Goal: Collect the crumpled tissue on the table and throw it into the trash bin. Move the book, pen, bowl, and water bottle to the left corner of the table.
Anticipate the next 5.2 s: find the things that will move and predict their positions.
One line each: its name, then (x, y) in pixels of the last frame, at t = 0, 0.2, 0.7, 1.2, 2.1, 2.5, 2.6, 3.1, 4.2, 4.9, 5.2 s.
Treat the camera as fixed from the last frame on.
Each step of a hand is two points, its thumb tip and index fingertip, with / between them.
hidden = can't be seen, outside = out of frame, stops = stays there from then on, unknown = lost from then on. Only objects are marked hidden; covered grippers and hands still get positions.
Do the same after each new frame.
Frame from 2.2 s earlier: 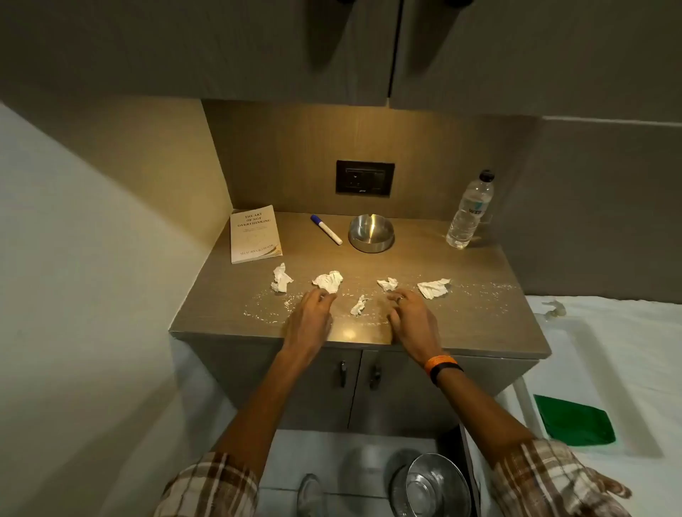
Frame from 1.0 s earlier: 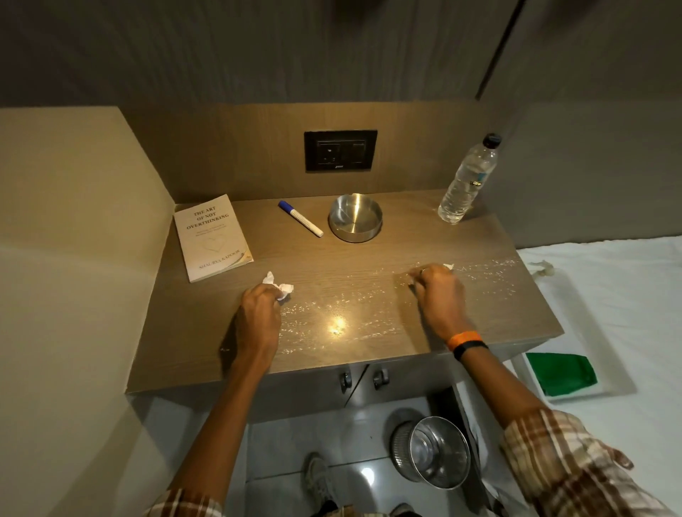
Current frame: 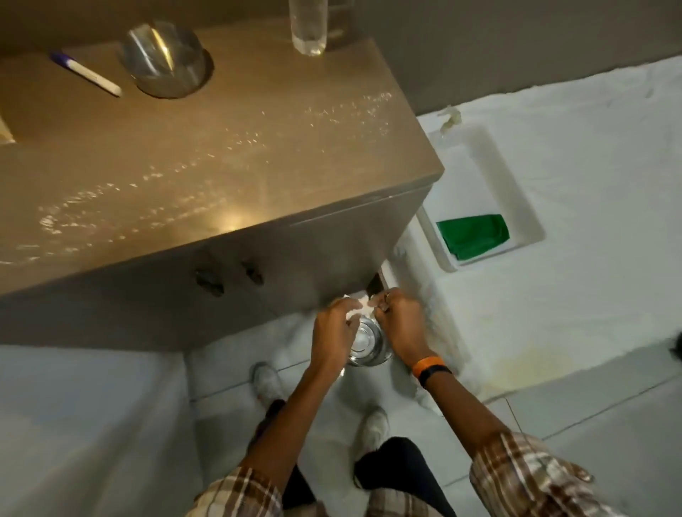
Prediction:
crumpled white tissues: (354, 309) (366, 330) hidden hidden hidden hidden hidden hidden hidden hidden hidden
crumpled white tissues: (369, 307) (376, 327) hidden hidden hidden hidden hidden hidden hidden hidden hidden
white paperback book: (4, 132) (4, 132) (4, 132) (4, 132) outside outside outside outside stops
white marker with blue cap: (87, 74) (87, 74) (87, 74) (87, 74) (60, 59) outside outside outside outside stops
round steel bowl: (164, 60) (164, 60) (164, 60) (164, 60) (164, 60) (164, 60) (164, 60) (164, 60) (153, 64) outside outside
left hand: (356, 315)/(359, 306) (363, 332)/(366, 326) (360, 343)/(352, 327) (313, 309)/(288, 268) outside outside outside outside (128, 88)/(80, 36) outside outside
right hand: (382, 312)/(375, 308) (386, 330)/(379, 329) (376, 340)/(379, 324) (321, 297)/(322, 255) (70, 86)/(77, 77) outside outside outside (172, 64)/(169, 66) outside outside

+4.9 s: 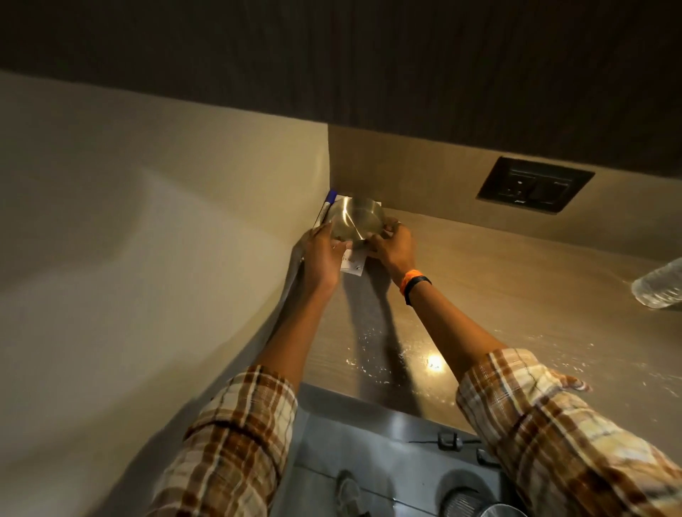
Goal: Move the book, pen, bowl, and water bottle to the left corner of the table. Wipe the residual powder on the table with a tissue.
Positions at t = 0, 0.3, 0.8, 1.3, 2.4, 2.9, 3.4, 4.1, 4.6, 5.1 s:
clear water bottle with black cap: (660, 285) (660, 285) (660, 285) outside (404, 204) (401, 198) stops
left hand: (346, 240)/(341, 231) (345, 238)/(340, 223) (482, 290)/(463, 243) outside/(660, 256) (395, 215)/(394, 191) (392, 218)/(381, 186) (609, 343)/(588, 294) outside outside outside
right hand: (365, 236)/(369, 233) (365, 241)/(364, 230) (491, 287)/(524, 253) outside (416, 219)/(423, 199) (414, 236)/(430, 207) (595, 337)/(628, 312) outside outside outside

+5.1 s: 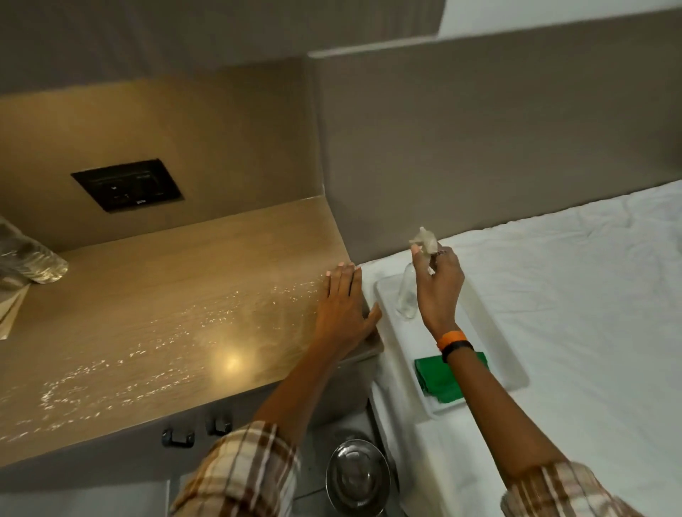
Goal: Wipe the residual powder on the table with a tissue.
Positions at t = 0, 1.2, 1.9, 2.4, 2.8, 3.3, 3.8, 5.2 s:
small clear spray bottle: (415, 272) (95, 309) (124, 400) (197, 377) (294, 323) (369, 315) (423, 307) (412, 290)
left hand: (379, 304)/(355, 271) outside outside (82, 373)/(76, 340) (181, 359)/(180, 322) (314, 330)/(295, 302) (374, 304)/(353, 278) (431, 366)/(432, 346)
right hand: (420, 245)/(416, 260) (57, 263)/(90, 271) (96, 341)/(125, 359) (163, 316)/(192, 344) (277, 272)/(288, 301) (363, 273)/(366, 301) (424, 278)/(422, 281) (465, 364)/(474, 349)

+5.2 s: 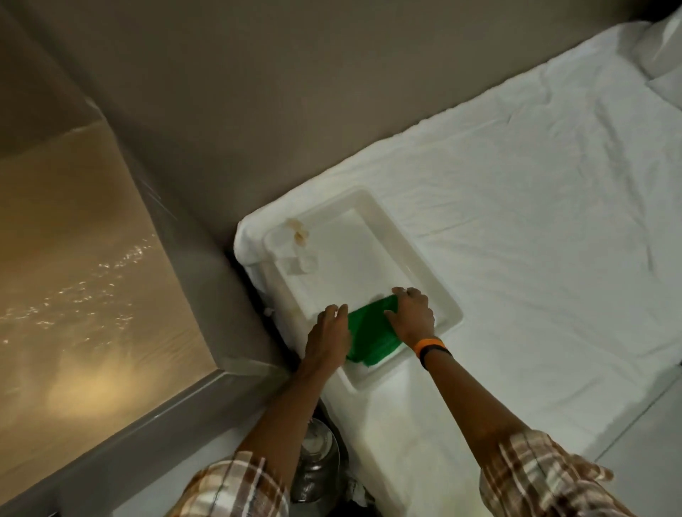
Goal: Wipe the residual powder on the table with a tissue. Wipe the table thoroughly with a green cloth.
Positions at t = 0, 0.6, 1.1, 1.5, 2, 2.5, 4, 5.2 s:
folded green cloth: (373, 330) (381, 314) (9, 428) outside (21, 290) outside outside outside
left hand: (345, 330)/(344, 304) (346, 327)/(347, 315) (1, 412)/outside outside outside outside outside outside
right hand: (388, 313)/(397, 290) (402, 299)/(404, 290) (125, 299)/(125, 236) (27, 353)/(101, 295) (19, 271)/(97, 223) outside outside outside/(1, 303)

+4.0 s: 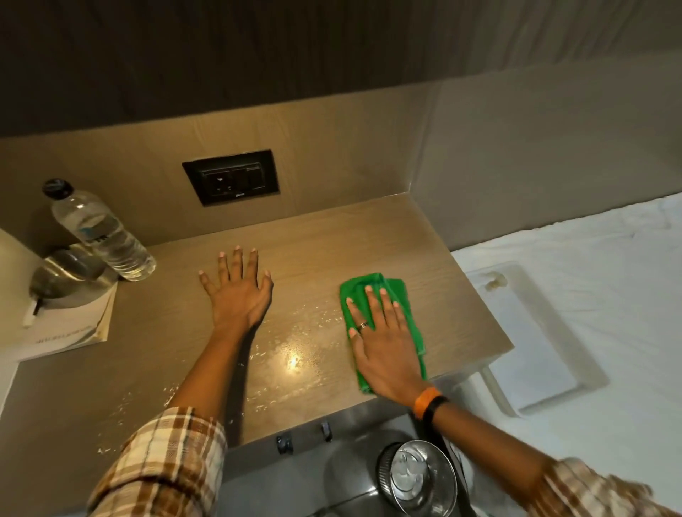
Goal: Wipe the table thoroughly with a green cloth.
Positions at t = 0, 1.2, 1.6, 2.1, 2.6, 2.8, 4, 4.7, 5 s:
folded green cloth: (382, 328) (250, 276) (322, 344) (255, 368) (244, 375) (238, 356) (128, 430) (109, 463) (91, 443)
left hand: (264, 272)/(250, 250) (267, 261)/(238, 245) (347, 329)/(319, 300) (277, 345)/(240, 324) (75, 393)/(62, 364) (57, 392)/(58, 362) (54, 389)/(57, 353) (157, 417)/(154, 371) (133, 398)/(118, 359)
right hand: (356, 329)/(358, 297) (362, 319)/(389, 281) (364, 319)/(391, 283) (365, 320)/(391, 284) (217, 369)/(223, 330) (221, 343)/(229, 308) (138, 436)/(118, 404) (212, 362)/(234, 335) (218, 366)/(241, 326)

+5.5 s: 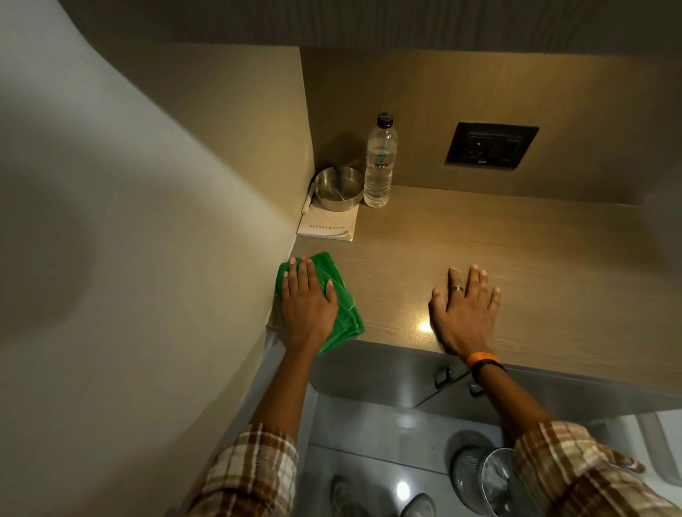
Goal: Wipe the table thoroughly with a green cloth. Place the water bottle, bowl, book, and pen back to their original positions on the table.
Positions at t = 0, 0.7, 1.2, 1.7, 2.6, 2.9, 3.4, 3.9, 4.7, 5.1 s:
clear water bottle with black cap: (380, 161) (380, 161) (380, 161) (380, 161) (380, 161) (380, 161) (380, 161) (380, 161) (393, 178) (536, 200)
folded green cloth: (319, 302) (326, 329) (471, 368) outside outside outside outside outside hidden hidden
left hand: (328, 283)/(305, 265) (308, 320)/(304, 301) (462, 360)/(441, 340) outside outside outside outside (497, 253)/(470, 210) (397, 184)/(383, 165) (540, 211)/(534, 184)
right hand: (439, 292)/(457, 272) (356, 358)/(348, 333) (515, 380)/(499, 360) outside outside outside outside (507, 257)/(533, 216) (398, 182)/(405, 171) (543, 208)/(550, 181)

